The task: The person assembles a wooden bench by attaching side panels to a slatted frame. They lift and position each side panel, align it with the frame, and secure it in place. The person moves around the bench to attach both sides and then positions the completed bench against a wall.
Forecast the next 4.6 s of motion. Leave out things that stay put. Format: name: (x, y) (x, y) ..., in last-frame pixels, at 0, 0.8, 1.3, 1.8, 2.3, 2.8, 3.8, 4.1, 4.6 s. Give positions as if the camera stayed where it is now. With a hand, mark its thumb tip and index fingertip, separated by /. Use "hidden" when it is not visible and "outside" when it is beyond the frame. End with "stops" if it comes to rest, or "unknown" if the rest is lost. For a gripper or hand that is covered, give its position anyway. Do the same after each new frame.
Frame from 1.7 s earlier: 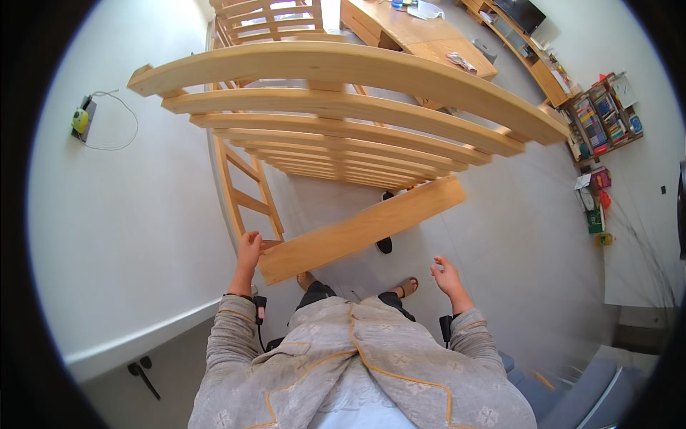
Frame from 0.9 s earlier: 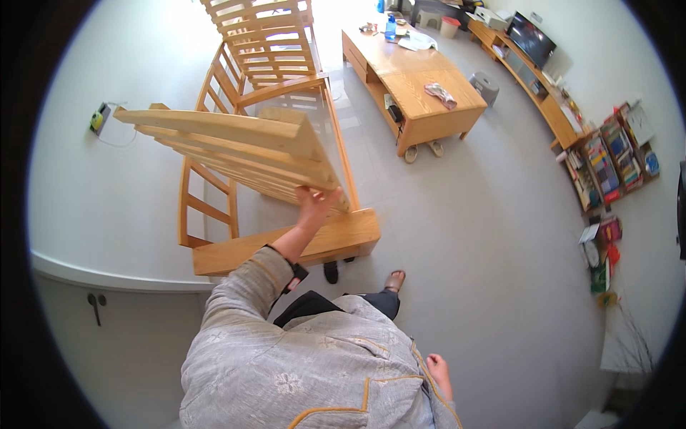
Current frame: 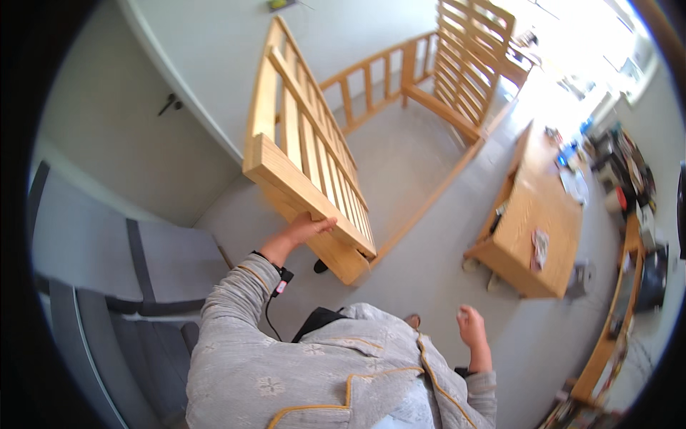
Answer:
slatted wooden seat panel: (308, 145) (318, 130) (408, 115) (436, 116) (435, 105) (428, 109) (432, 122) (421, 125) (415, 129)
left hand: (335, 222)/(331, 220) (341, 220)/(329, 205) (433, 194)/(409, 165) (483, 166)/(463, 145) (430, 165)/(424, 166) (441, 149)/(429, 152) (431, 165)/(418, 171) (433, 164)/(428, 172) (426, 157)/(424, 166)
right hand: (459, 316)/(462, 308) (426, 185)/(418, 169) (482, 181)/(468, 109) (522, 117)/(514, 104) (528, 97)/(519, 85) (532, 82)/(519, 74) (521, 66)/(515, 60) (509, 60)/(505, 54) (491, 53)/(486, 46)

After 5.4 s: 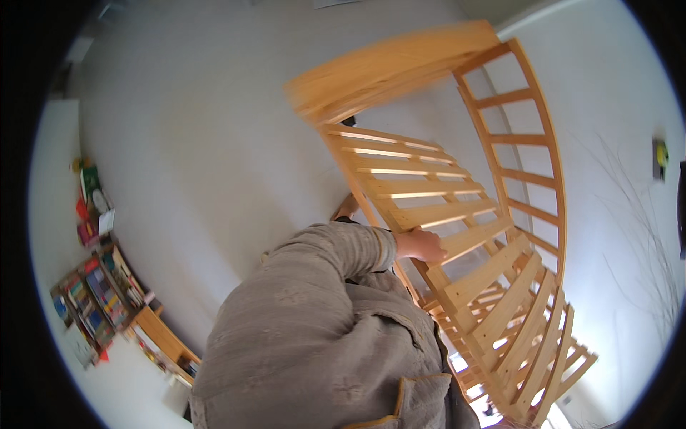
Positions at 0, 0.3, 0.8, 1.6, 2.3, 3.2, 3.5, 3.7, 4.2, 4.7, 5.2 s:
slatted wooden seat panel: (472, 241) (485, 255) (520, 309) (506, 310) (508, 294) (457, 249) (445, 247) (440, 250) (423, 239) (418, 232) (424, 229)
left hand: (446, 255)/(431, 246) (444, 253)/(426, 242) (453, 260)/(436, 253) (451, 257)/(431, 251) (459, 263)/(441, 257) (433, 293)/(415, 271) (415, 297)/(398, 276) (408, 297)/(392, 277) (400, 290)/(387, 275) (398, 243)/(384, 241) (400, 239)/(394, 242)
right hand: (545, 400)/(550, 393) (541, 419)/(544, 410) (538, 411)/(539, 401) (521, 383)/(519, 376) (533, 350)/(543, 349) (468, 276)/(468, 271) (450, 258)/(449, 254) (439, 265)/(448, 260) (429, 275)/(437, 277) (433, 278)/(440, 278) (445, 278)/(448, 280)

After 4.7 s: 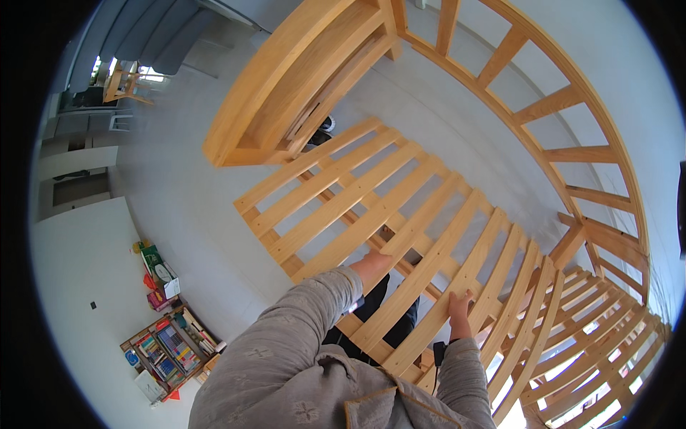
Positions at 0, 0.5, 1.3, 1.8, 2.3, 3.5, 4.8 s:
slatted wooden seat panel: (420, 238) (419, 233) (428, 196) (432, 181) (430, 200) (430, 181) (437, 189)
left hand: (390, 259)/(379, 259) (388, 254)/(385, 259) (398, 227)/(400, 228) (410, 203)/(411, 208) (405, 223)/(405, 223) (413, 205)/(409, 199) (391, 262)/(391, 262)
right hand: (452, 292)/(468, 288) (462, 292)/(471, 292) (478, 272)/(484, 269) (478, 251)/(484, 250) (477, 262)/(481, 263) (467, 238)/(470, 245) (441, 247)/(452, 244)

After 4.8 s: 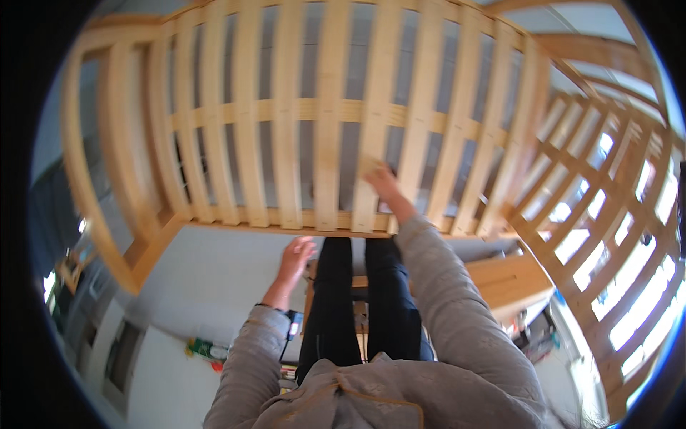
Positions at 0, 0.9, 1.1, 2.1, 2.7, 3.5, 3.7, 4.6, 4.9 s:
slatted wooden seat panel: (330, 110) (352, 105) (362, 104) (344, 104) (338, 80) stops
left hand: (309, 244)/(312, 241) (305, 247)/(306, 245) (311, 245)/(311, 243) (339, 238)/(337, 236) (335, 253)/(334, 246) (329, 307)/(329, 286) (353, 311)/(357, 291) (358, 269)/(366, 251) (338, 265)/(347, 245)
right hand: (362, 177)/(376, 162) (465, 229)/(470, 228) (477, 221)/(477, 227) (470, 210)/(471, 214) (427, 281)/(426, 280) (475, 323)/(472, 321) (501, 320)/(499, 317) (486, 341)/(483, 338) (484, 345)/(481, 341)

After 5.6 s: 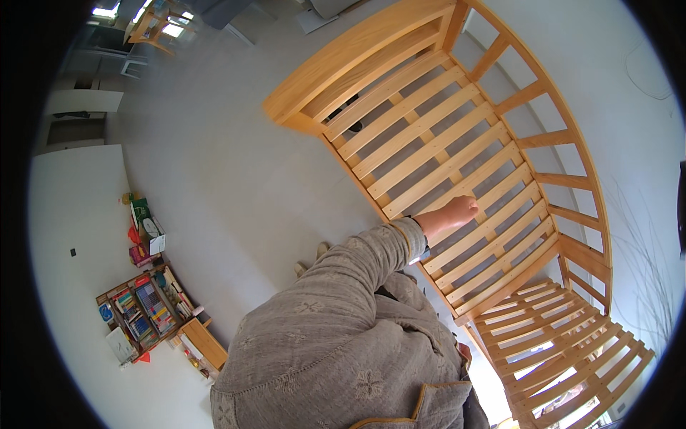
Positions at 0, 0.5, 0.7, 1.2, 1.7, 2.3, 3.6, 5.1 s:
slatted wooden seat panel: (557, 349) (557, 349) (557, 349) (557, 349) (557, 349) (557, 349) (570, 367) (556, 360)
left hand: (477, 209)/(476, 210) (472, 204)/(472, 207) (480, 215)/(478, 217) (492, 242)/(490, 241) (521, 288)/(518, 281) (550, 372)/(549, 366) (545, 388)/(544, 385) (526, 383)/(522, 380)
right hand: (459, 345)/(457, 344) (455, 341)/(453, 340) (442, 347)/(440, 346) (432, 352)/(431, 350) (423, 370)/(421, 368) outside outside outside

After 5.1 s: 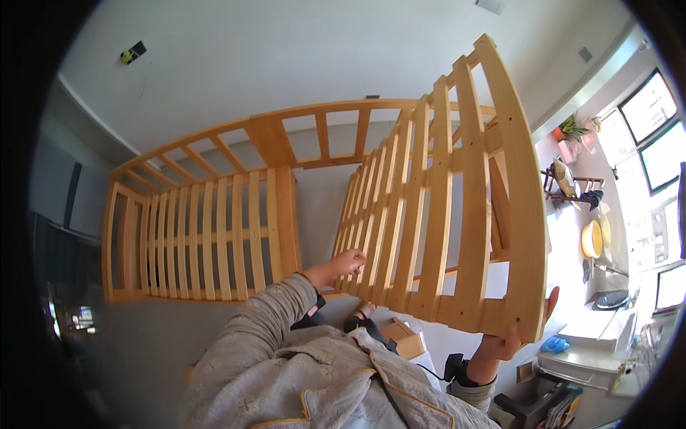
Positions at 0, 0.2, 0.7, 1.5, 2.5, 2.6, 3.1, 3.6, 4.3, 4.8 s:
slatted wooden seat panel: (418, 188) (416, 191) (425, 201) (422, 190) (417, 194) (417, 196) (416, 199) (414, 198) (410, 206) (416, 220)
left hand: (365, 260)/(364, 263) (372, 250)/(370, 256) (393, 247)/(389, 254) (378, 264)/(373, 267) (368, 269)/(356, 271) (358, 269)/(350, 271) (320, 273)/(317, 268) (327, 287)/(324, 286) (340, 289)/(346, 288) (379, 301)/(384, 296)
right hand: (513, 324)/(536, 294) (527, 311)/(550, 282) (552, 311)/(564, 281) (561, 292)/(571, 275) (572, 262)/(589, 252) (589, 265)/(607, 249) unknown

